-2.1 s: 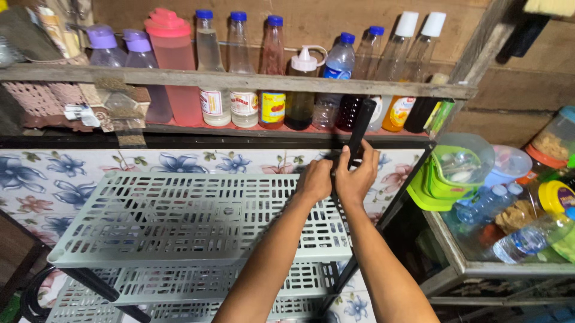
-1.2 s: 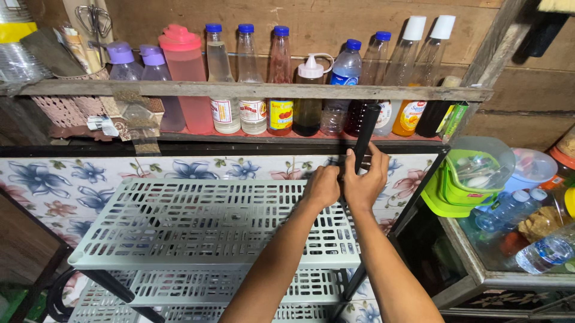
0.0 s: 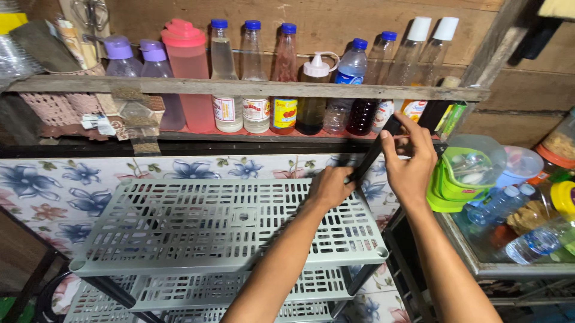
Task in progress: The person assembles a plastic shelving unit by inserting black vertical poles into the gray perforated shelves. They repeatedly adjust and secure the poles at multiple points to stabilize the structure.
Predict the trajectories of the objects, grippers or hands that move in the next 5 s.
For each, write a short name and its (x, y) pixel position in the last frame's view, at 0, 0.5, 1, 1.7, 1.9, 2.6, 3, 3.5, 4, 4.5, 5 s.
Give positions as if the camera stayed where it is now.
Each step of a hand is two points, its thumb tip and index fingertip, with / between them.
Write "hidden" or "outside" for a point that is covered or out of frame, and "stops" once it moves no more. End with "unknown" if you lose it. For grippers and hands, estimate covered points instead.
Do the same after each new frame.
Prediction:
black plastic pole: (375, 151) (382, 165) (374, 193) (315, 196) (239, 206) outside outside outside outside outside outside
left hand: (356, 186)/(356, 175) (348, 171)/(347, 149) (336, 158)/(335, 140) (275, 173)/(270, 151) (191, 194)/(186, 167) outside outside outside outside outside outside
right hand: (387, 133)/(403, 112) (416, 174)/(434, 154) (399, 235)/(423, 218) (344, 232)/(371, 211) (275, 237)/(303, 208) outside/(27, 250) outside outside/(3, 316) outside outside outside

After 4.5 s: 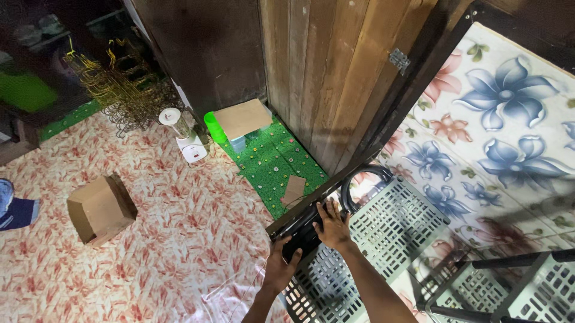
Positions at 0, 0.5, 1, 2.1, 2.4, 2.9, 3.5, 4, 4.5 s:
black plastic pole: (302, 223) (309, 233) (309, 233) hidden hidden hidden hidden hidden hidden
left hand: (300, 252)/(289, 238) (301, 261)/(293, 247) outside outside outside unknown
right hand: (314, 224)/(320, 203) (353, 243)/(360, 226) outside unknown

